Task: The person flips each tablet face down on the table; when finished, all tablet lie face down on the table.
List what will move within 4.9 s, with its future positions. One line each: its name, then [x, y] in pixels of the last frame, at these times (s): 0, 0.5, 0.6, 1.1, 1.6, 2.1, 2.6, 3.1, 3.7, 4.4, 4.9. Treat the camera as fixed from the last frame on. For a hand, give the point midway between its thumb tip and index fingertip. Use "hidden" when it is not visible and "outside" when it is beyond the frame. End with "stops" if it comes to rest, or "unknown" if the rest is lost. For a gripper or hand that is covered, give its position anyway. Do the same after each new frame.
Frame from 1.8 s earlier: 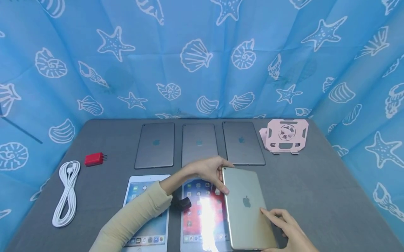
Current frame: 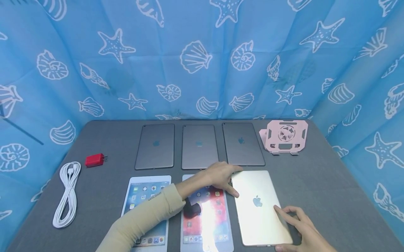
left hand: [246, 183] [245, 183] [244, 183] [235, 190] [211, 180] [202, 181] [200, 186] [195, 187] [197, 188] [198, 187] [202, 187]
right hand: [280, 225] [272, 226] [270, 225] [255, 225] [240, 229] [237, 231] [233, 230] [232, 230] [230, 232] [232, 227] [238, 223]

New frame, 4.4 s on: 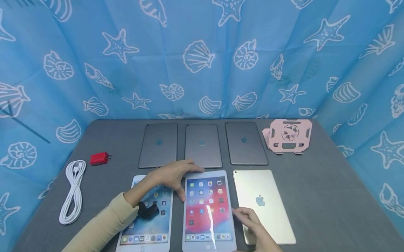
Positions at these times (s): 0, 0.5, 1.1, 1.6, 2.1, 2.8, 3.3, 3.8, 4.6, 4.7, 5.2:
gold tablet with white front: [208, 210] [214, 208] [225, 205] [224, 204] [214, 203] [204, 204] [199, 206] [202, 211] [206, 213] [207, 213] [212, 210]
left hand: [200, 186] [205, 186] [217, 182] [221, 179] [220, 165] [208, 169] [197, 175] [192, 182] [197, 185] [197, 185] [201, 185]
right hand: [235, 226] [241, 222] [245, 219] [239, 218] [219, 221] [212, 228] [211, 231] [216, 235] [219, 238] [221, 238] [227, 234]

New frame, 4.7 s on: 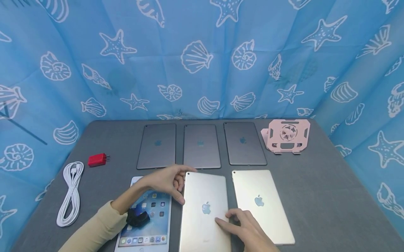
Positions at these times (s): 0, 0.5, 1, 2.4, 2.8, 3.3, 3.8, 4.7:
left hand: [196, 186] [200, 186] [199, 187] [194, 188] [166, 186] [140, 186] [138, 189] [141, 191]
right hand: [220, 239] [226, 235] [226, 234] [213, 233] [206, 233] [192, 230] [169, 242] [165, 238]

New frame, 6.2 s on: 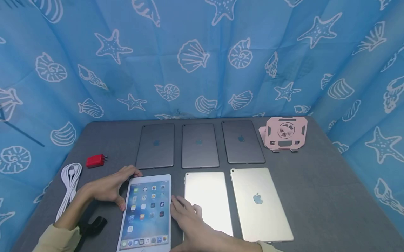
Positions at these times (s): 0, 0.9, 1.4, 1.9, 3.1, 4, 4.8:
gold tablet with white front: [147, 213] [152, 209] [155, 208] [145, 206] [132, 209] [127, 212] [139, 214]
left hand: [140, 194] [153, 189] [161, 177] [158, 171] [135, 171] [121, 177] [133, 187]
right hand: [172, 229] [167, 220] [162, 217] [149, 218] [144, 234] [141, 233] [156, 240]

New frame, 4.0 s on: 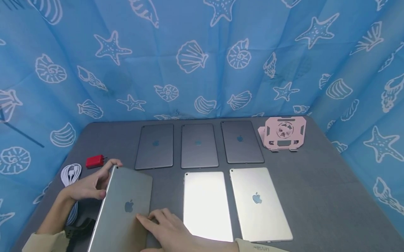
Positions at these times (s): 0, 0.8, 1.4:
gold tablet with white front: [126, 212] [139, 214] [144, 214]
left hand: [121, 177] [132, 188] [137, 189]
right hand: [140, 233] [155, 240] [161, 238]

